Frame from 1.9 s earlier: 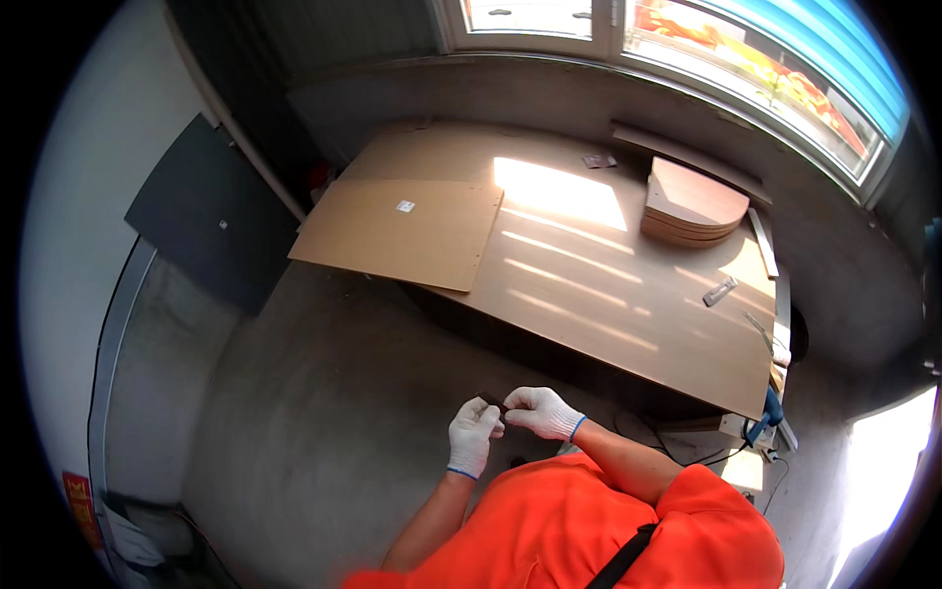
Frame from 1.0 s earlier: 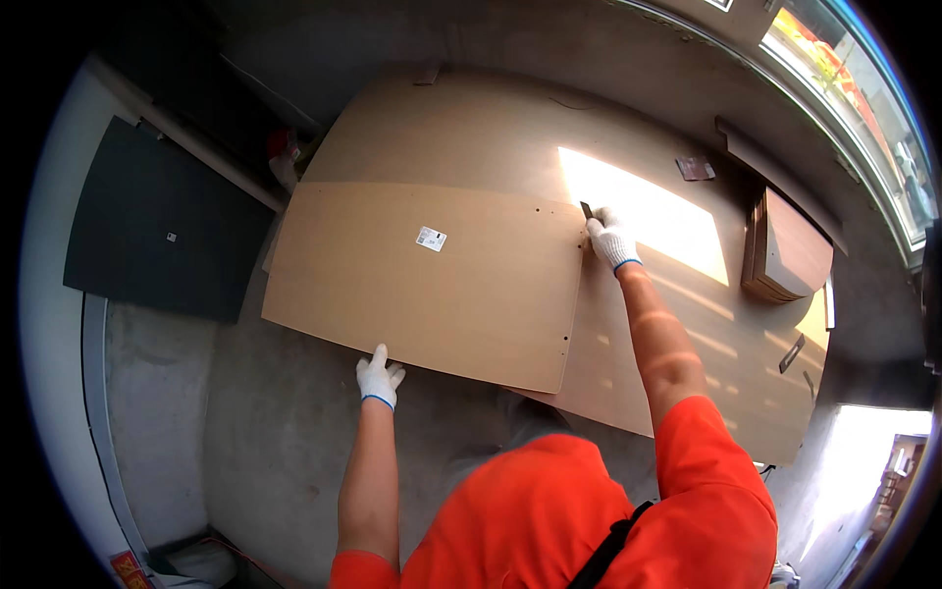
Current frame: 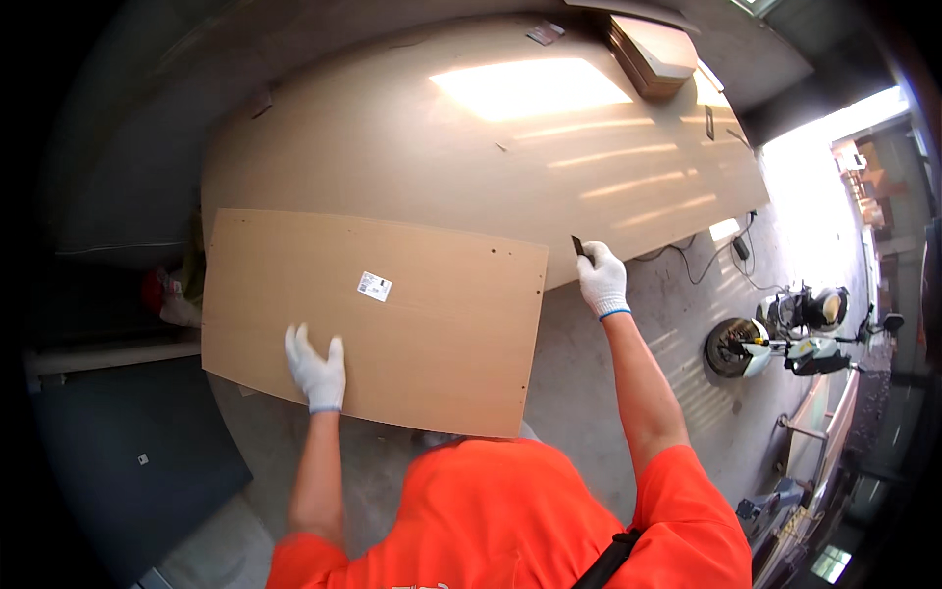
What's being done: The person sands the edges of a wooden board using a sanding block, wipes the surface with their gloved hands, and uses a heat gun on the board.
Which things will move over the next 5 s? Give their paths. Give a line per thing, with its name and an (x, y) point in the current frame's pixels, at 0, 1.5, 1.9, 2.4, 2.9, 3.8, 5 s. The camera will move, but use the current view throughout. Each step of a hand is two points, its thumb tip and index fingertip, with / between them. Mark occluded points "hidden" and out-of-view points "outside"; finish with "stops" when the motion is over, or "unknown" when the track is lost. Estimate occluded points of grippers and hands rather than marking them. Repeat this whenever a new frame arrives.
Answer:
dark metal scraper blade: (578, 247) (537, 284) (539, 271) (540, 255) (541, 240) (536, 413) (384, 415)
left hand: (334, 342)/(299, 327) (355, 289)/(330, 267) (355, 291)/(331, 269) (357, 286)/(333, 266) (355, 285)/(331, 265) (335, 258)/(324, 215) (328, 265)/(325, 220)
right hand: (582, 255)/(583, 250) (546, 284)/(545, 281) (546, 379)/(539, 369) (526, 407)/(528, 399) (553, 251)/(550, 246) (531, 419)/(538, 417) (381, 422)/(387, 419)

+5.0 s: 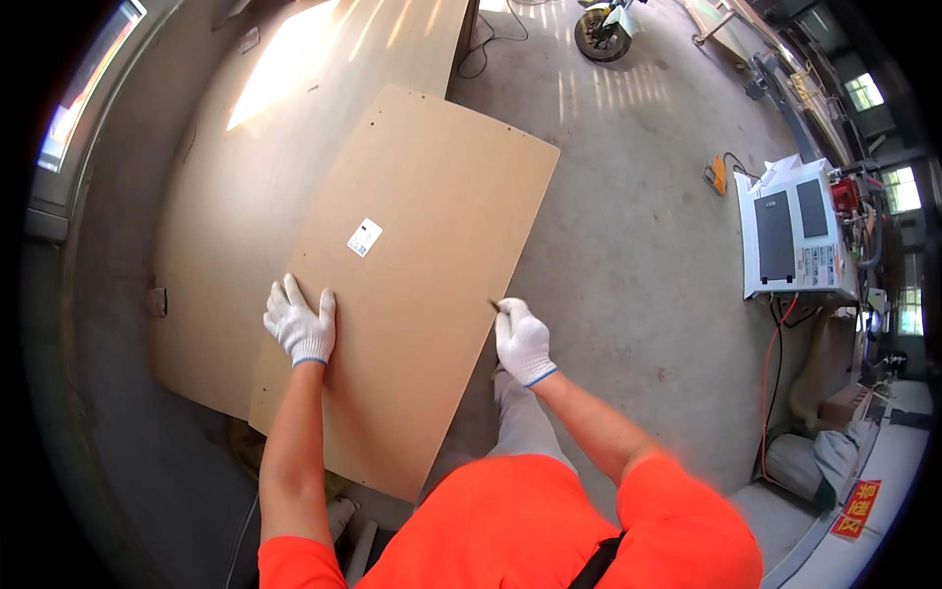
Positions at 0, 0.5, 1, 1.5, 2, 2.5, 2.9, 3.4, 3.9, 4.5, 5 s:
light wooden board with drilled holes: (403, 280) (399, 278) (392, 294) (394, 293) (398, 294) (394, 301) (394, 293) (404, 280) stops
dark metal scraper blade: (496, 306) (558, 142) (482, 330) (513, 242) (538, 168) (485, 312) (437, 437) (540, 151) (474, 157) (379, 173) (379, 173)
left hand: (326, 294)/(285, 276) (316, 340)/(278, 321) (317, 318)/(278, 304) (316, 322)/(279, 309) (318, 326)/(281, 312) (319, 312)/(281, 300) (314, 319)/(278, 305) (306, 355)/(273, 332) (307, 359)/(274, 335) (304, 369)/(272, 343) (307, 370)/(273, 340)
right hand: (502, 314)/(502, 305) (562, 150)/(561, 139) (495, 338)/(484, 327) (521, 319)/(514, 306) (549, 176)/(543, 168) (432, 522)/(432, 521) (454, 438)/(445, 430) (546, 158)/(546, 149) (513, 304)/(508, 301) (450, 282)/(451, 234) (467, 262)/(480, 202)

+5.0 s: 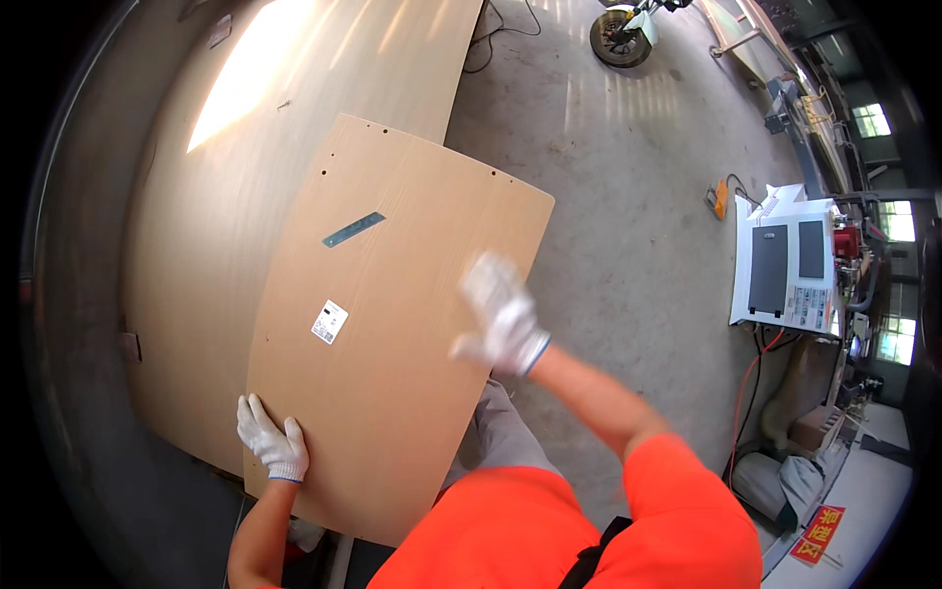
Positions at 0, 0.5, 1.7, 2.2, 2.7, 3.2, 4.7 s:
light wooden board with drilled holes: (383, 327) (383, 326) (369, 350) (371, 346) (372, 340) (376, 340) (370, 350)
left hand: (285, 422)/(249, 396) (287, 419)/(250, 391) (291, 386)/(249, 369) (294, 389)/(253, 371) (307, 423)/(263, 398) (289, 415)/(253, 382) (357, 264)/(330, 230)
right hand: (455, 335)/(474, 265) (499, 227)/(530, 180) (381, 550)/(375, 511) (389, 534)/(380, 495) (466, 205)/(508, 154) (510, 226)/(537, 210) (480, 195)/(478, 235)

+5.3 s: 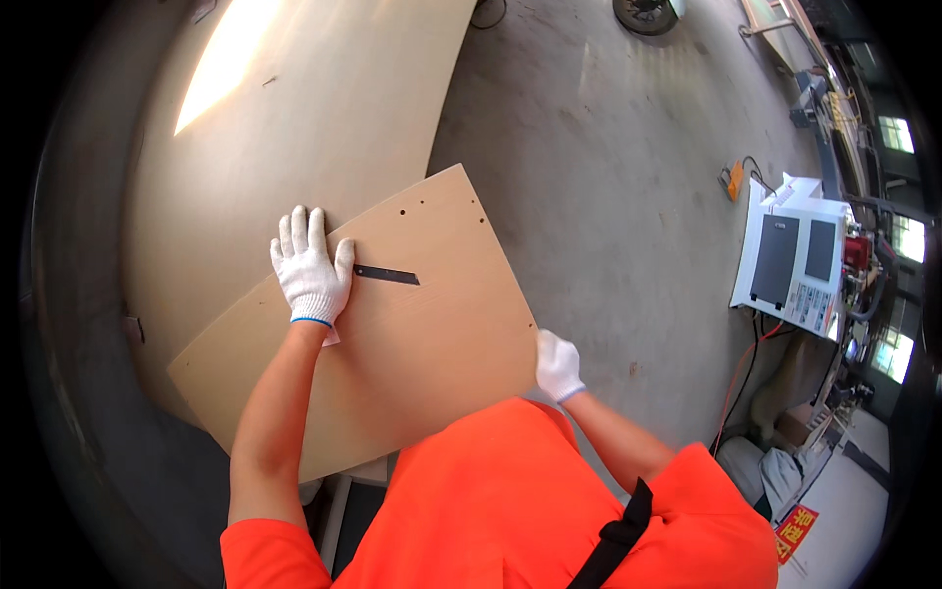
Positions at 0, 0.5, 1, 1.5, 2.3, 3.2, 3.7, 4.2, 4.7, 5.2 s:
light wooden board with drilled holes: (368, 327) (373, 324) (364, 319) (361, 344) (315, 459) (299, 229) (368, 262) (379, 237) (355, 284) (366, 223)
dark metal scraper blade: (387, 274) (387, 274) (387, 274) hidden hidden (367, 441) (379, 384) (282, 343) (445, 347) (517, 78)
left hand: (345, 245)/(316, 212) (338, 233)/(312, 205) (338, 227)/(310, 199) (419, 327)/(407, 288) (389, 517)/(381, 518) (375, 422)/(376, 418) (375, 361)/(378, 359) (282, 316)/(286, 315) (439, 314)/(443, 305) (326, 198)/(284, 185)
right hand: (539, 328)/(531, 336) (514, 274)/(511, 275) (523, 309)/(520, 302) (530, 362)/(546, 333) (530, 413)/(510, 385) (505, 141)/(546, 134) (571, 244)/(586, 260) (486, 351)/(495, 355) (466, 338)/(467, 307) (516, 91)/(520, 81)

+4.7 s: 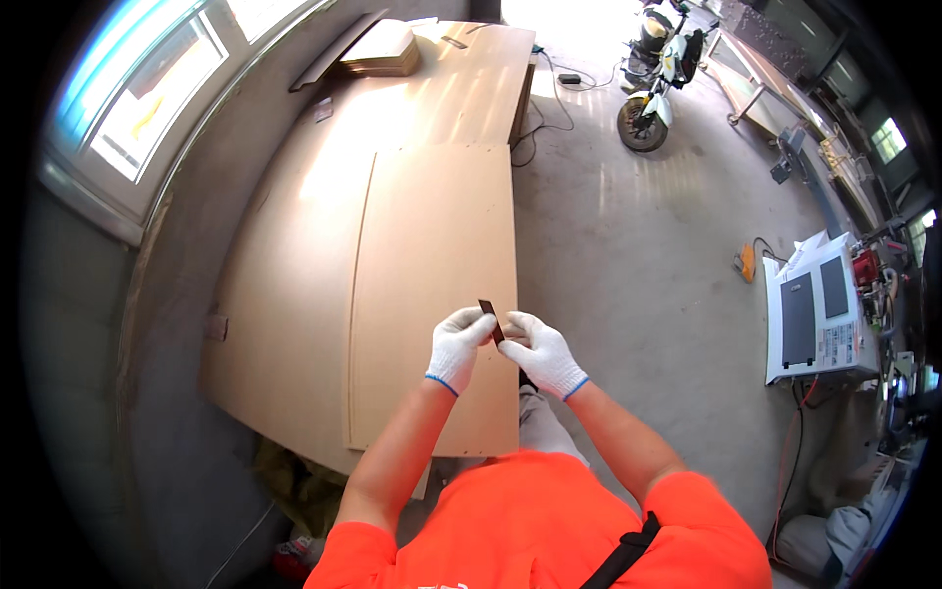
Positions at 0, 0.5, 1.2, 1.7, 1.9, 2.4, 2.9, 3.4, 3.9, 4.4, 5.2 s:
light wooden board with drilled holes: (434, 292) (437, 287) (439, 270) (439, 271) (439, 272) (439, 276) (439, 280) (439, 292) (435, 291) (434, 306) (434, 312)
dark metal scraper blade: (492, 322) (538, 193) (511, 160) (512, 156) (513, 154) (510, 154) (506, 155) (510, 332) hidden hidden (506, 470)
left hand: (488, 316)/(491, 315) (411, 262)/(382, 248) (410, 273)/(382, 254) (411, 273)/(384, 254) unknown
right hand: (507, 338)/(508, 323) (538, 195)/(540, 189) (516, 158)/(513, 153) (517, 154)/(513, 151) (518, 152)/(513, 150) (522, 285)/(517, 280) (517, 155)/(511, 152) (521, 332)/(519, 327) (529, 225)/(524, 220) (521, 439)/(519, 434) (510, 479)/(508, 478)

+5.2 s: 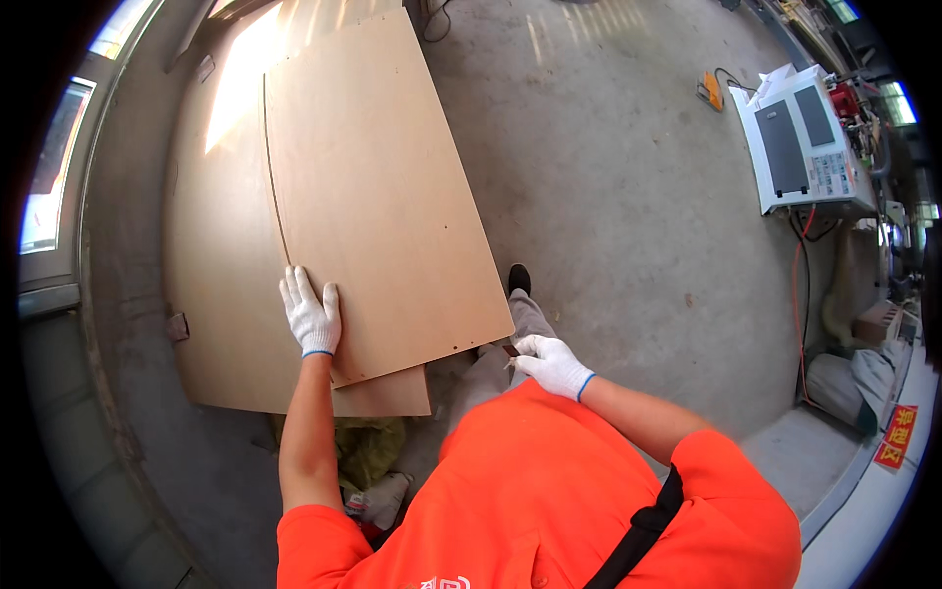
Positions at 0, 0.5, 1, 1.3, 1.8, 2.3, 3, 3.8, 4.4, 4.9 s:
light wooden board with drilled holes: (377, 203) (412, 200) (360, 171) (364, 173) (366, 169) stops
dark metal scraper blade: (511, 352) (600, 274) (529, 119) (467, 118) (508, 131) (548, 147) hidden hidden hidden (558, 118)
left hand: (329, 285)/(296, 267) (462, 358)/(408, 343) (353, 236)/(321, 211) (353, 237)/(320, 212) (351, 230)/(319, 208) (360, 227)/(321, 211) (362, 218)/(324, 204) unknown
right hand: (517, 361)/(515, 361) (594, 272)/(592, 272) (536, 121)/(531, 118) (481, 116)/(473, 117) (539, 171)/(537, 164) (555, 155)/(554, 147) (542, 156)/(540, 146) (458, 301)/(459, 295) (442, 343)/(438, 335) (561, 125)/(560, 121)

